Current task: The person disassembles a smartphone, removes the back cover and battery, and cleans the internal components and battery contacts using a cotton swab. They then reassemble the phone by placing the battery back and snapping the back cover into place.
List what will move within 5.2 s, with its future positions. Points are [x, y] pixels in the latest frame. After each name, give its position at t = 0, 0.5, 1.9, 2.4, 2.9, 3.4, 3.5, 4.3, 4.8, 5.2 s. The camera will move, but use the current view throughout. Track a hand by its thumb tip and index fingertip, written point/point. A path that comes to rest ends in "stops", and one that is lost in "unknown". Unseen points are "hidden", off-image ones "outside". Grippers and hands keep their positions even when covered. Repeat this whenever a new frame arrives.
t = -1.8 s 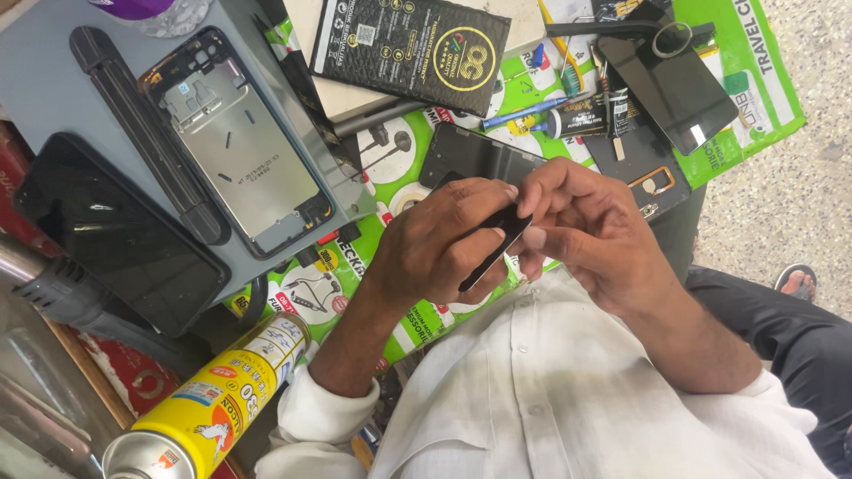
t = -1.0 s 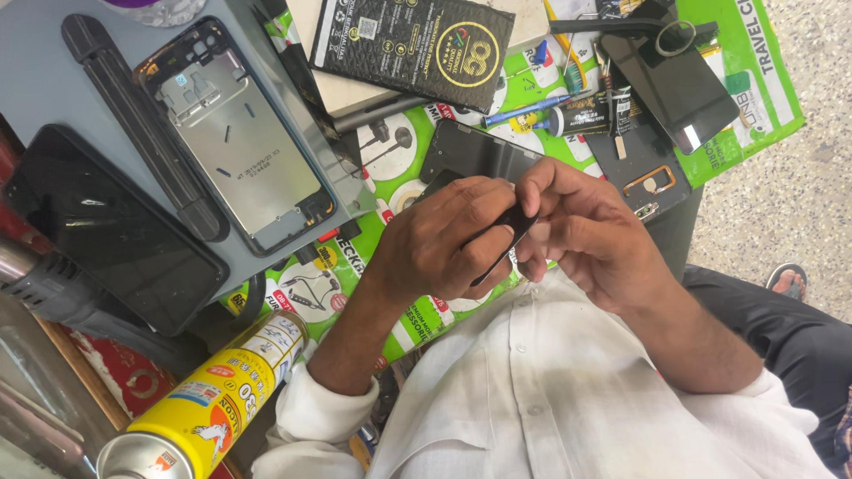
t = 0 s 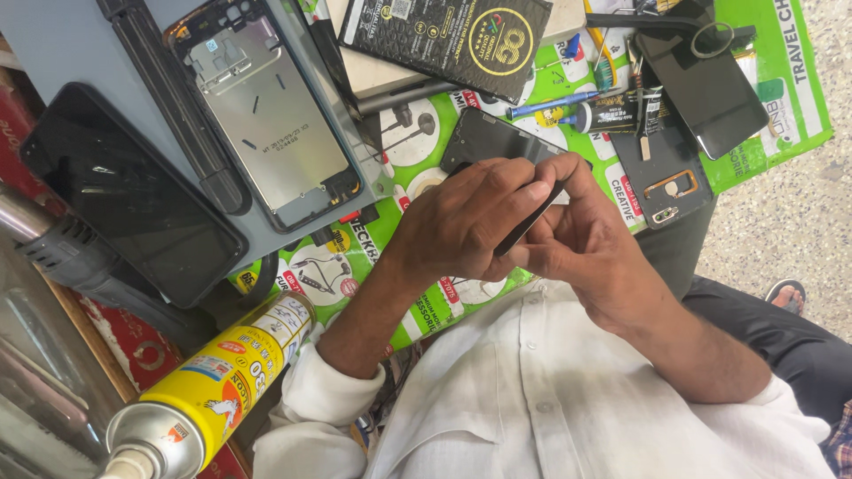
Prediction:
replacement display panel with silver back: [527, 220] [512, 200] [471, 178] [540, 139] [591, 126] outside outside [544, 65] [483, 51] [475, 58]
phone chassis with circuit board: [499, 142] [499, 142] [499, 142] [499, 142] [499, 142] [499, 142] [499, 142] [499, 142] [534, 187] [534, 184]
left hand: [541, 240]/[537, 182] [534, 218]/[510, 136] [485, 171]/[463, 100] [454, 148]/[427, 73] [543, 190]/[544, 146] [511, 172]/[487, 142] [514, 186]/[504, 182] [521, 148]/[531, 111] [485, 143]/[486, 106] [478, 139]/[480, 102]
right hand: [527, 259]/[535, 191] [522, 227]/[533, 180] [589, 164]/[625, 94] [623, 142]/[681, 76] [681, 103]/[748, 40] outside outside outside [582, 191]/[573, 172] [577, 215]/[578, 193]

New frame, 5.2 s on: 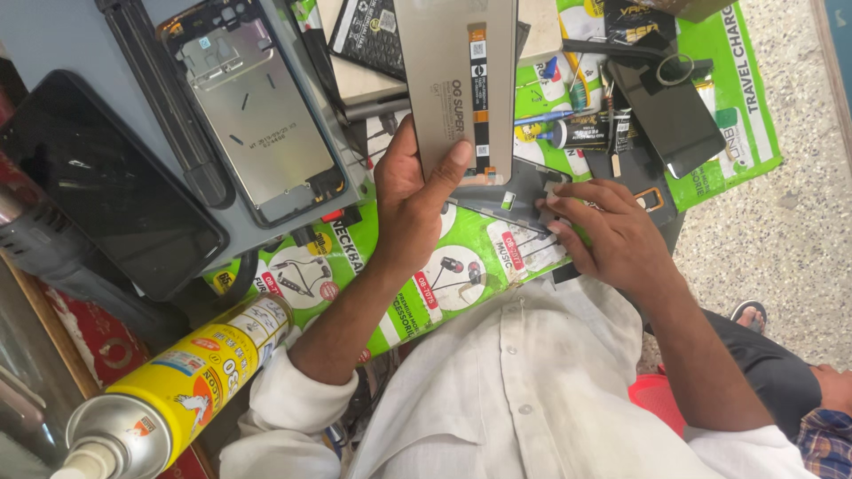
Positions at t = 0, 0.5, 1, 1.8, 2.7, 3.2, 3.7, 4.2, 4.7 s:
replacement display panel with silver back: [462, 73] [497, 88] [702, 211] [769, 126] [790, 169] [636, 259] [575, 261] [560, 230] [591, 188]
phone chassis with circuit board: [513, 194] [528, 198] [528, 198] [510, 198] [514, 238] [430, 190] [414, 192] [426, 181] [449, 163]
left hand: [463, 147]/[465, 113] [485, 174]/[498, 132] [548, 245]/[557, 208] [456, 227]/[466, 143] [450, 288]/[507, 138] [368, 160]/[468, 106] [355, 157]/[453, 90] [380, 162]/[452, 88] [435, 191]/[443, 77]
right hand: [552, 224]/[552, 203] [601, 185]/[610, 143] [675, 262]/[635, 154] [745, 190]/[758, 94] [823, 208]/[797, 132] [656, 338]/[576, 202] [596, 328]/[532, 210] [552, 300]/[548, 171] [563, 253]/[599, 154]

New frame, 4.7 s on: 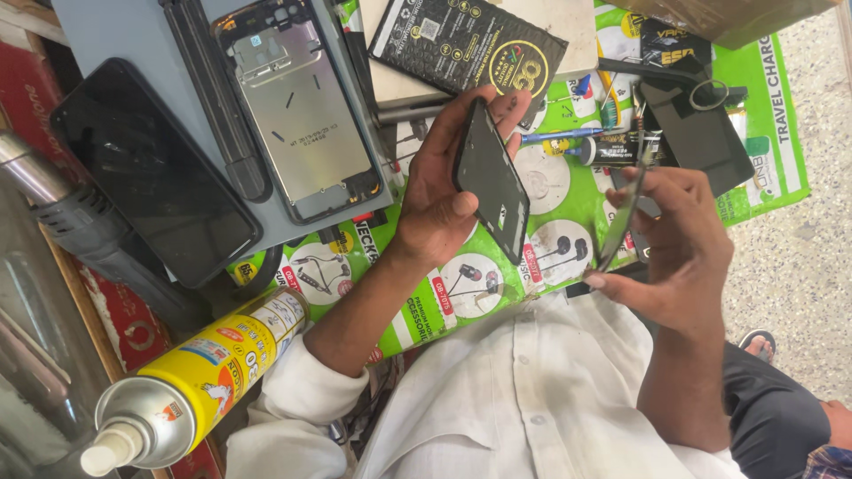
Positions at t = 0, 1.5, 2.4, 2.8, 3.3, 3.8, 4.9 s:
replacement display panel with silver back: [623, 213] [543, 201] [539, 205] [534, 207] [532, 199] [530, 175] [544, 189]
phone chassis with circuit board: [491, 180] [512, 187] [511, 195] [508, 198] [503, 192] [529, 179] [543, 191]
left hand: [474, 206]/[485, 92] [521, 243]/[522, 133] [518, 256]/[524, 143] [517, 262]/[526, 145] [516, 249]/[519, 135] [469, 170]/[475, 99] [509, 179]/[485, 111]
right hand: [590, 275]/[633, 180] [532, 264]/[551, 189] [531, 275]/[546, 197] [527, 271]/[541, 200] [524, 268]/[534, 196] [678, 234]/[698, 176] [648, 225]/[673, 204]

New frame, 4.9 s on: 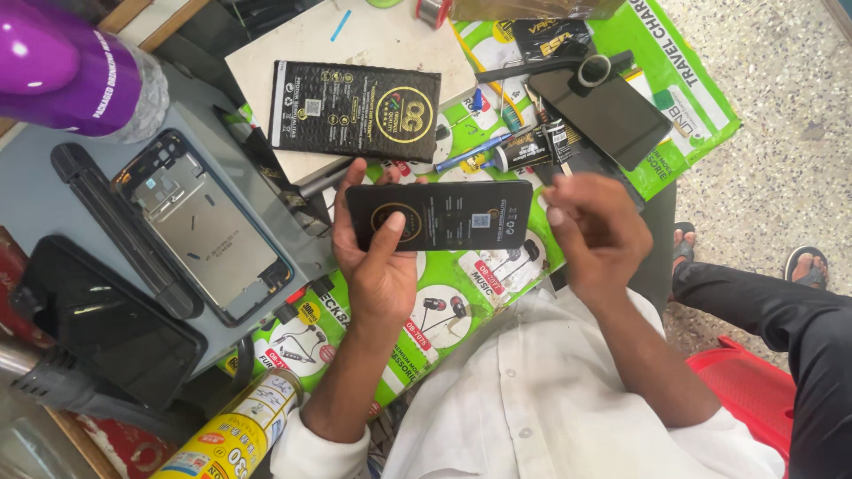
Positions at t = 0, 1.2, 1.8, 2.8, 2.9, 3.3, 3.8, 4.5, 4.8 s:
phone chassis with circuit board: [441, 218] [426, 234] [417, 239] [415, 244] [415, 244] [415, 244] [415, 245] [420, 252] [419, 258]
left hand: [401, 220]/[362, 166] [317, 209]/[358, 152] [328, 231]/[353, 166] [347, 233]/[368, 168] [348, 234]/[369, 168] [348, 233]/[370, 169] [353, 232]/[372, 173] [367, 210]/[376, 161] [349, 199]/[392, 156]
right hand: [551, 217]/[563, 191] [475, 294]/[483, 300] [422, 241]/[435, 221] [427, 237]/[423, 219] [427, 239]/[423, 219] [431, 239]/[426, 221] [427, 242]/[420, 224] [440, 245]/[427, 230] [458, 231]/[444, 170]

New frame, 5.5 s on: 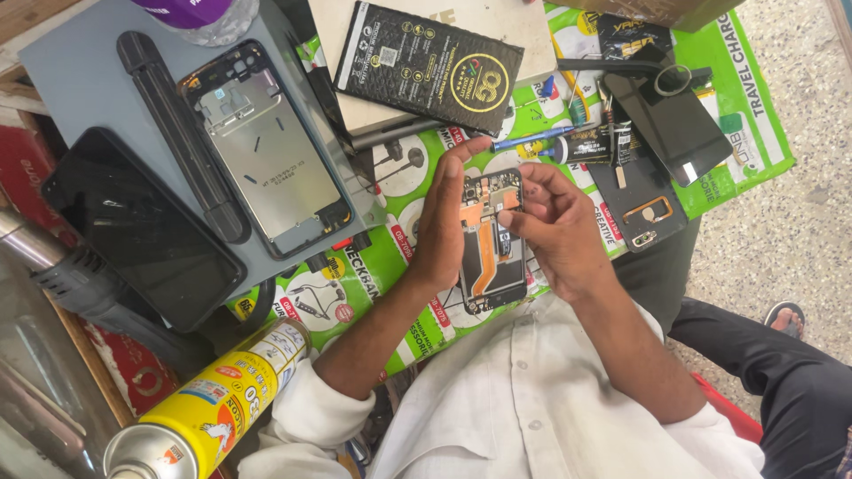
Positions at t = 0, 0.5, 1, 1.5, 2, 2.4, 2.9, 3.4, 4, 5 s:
phone chassis with circuit board: [491, 241] [487, 233] [494, 236] [495, 234] [496, 232] [493, 232] [491, 236] [488, 238] [474, 216] [463, 210]
left hand: [445, 166]/[484, 144] [420, 160]/[474, 137] [440, 172]/[487, 148] [446, 170]/[488, 148] [452, 175]/[487, 150] [450, 167]/[485, 148] [490, 210]/[486, 147] [496, 213]/[484, 144] [476, 194]/[450, 132] [435, 173]/[432, 128]
right hand: [505, 221]/[513, 174] [501, 246]/[506, 182] [505, 227]/[516, 180] [505, 223]/[512, 185] [504, 220]/[509, 187] [507, 223]/[512, 190] [503, 220]/[512, 199] [502, 221]/[510, 193] [678, 162]/[681, 153] [658, 190]/[734, 126]

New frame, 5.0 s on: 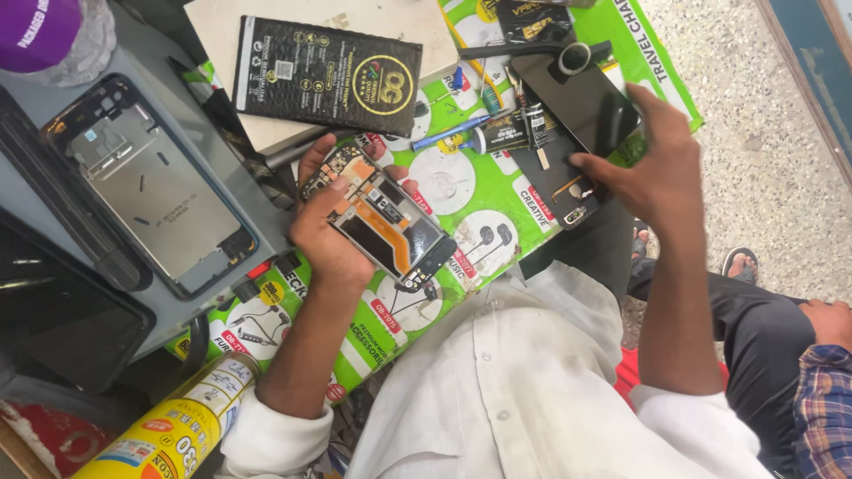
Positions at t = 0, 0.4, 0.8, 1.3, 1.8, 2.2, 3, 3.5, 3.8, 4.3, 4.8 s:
phone chassis with circuit board: [379, 216] [380, 220] [377, 220] [374, 221] [368, 219] [429, 244] [415, 233] [415, 232] [413, 232] [412, 232] [427, 249]
loose black glass phone screen: [575, 102] [573, 104] [508, 112] stops
white phone battery with green pull tab: hidden hidden [593, 101] [597, 102] [716, 106] [545, 180] [443, 246] [433, 251] [425, 251] [423, 251] [438, 269]
left hand: [340, 184]/[332, 136] [328, 177]/[332, 141] [323, 181]/[328, 143] [312, 180]/[320, 147] [282, 176]/[309, 143] [362, 192]/[398, 165] [314, 188]/[377, 158] [317, 189]/[381, 156] [343, 193]/[377, 159] [400, 232]/[368, 156] [425, 240]/[391, 159]
right hand: [578, 162]/[634, 88] [573, 154]/[622, 79] [551, 153]/[590, 117] [647, 82]/[649, 94] [735, 83]/[731, 69] [568, 167]/[556, 148] [474, 233]/[473, 213] [460, 234]/[459, 215] [453, 240]/[454, 218] [455, 238]/[460, 224] [468, 227]/[463, 175]

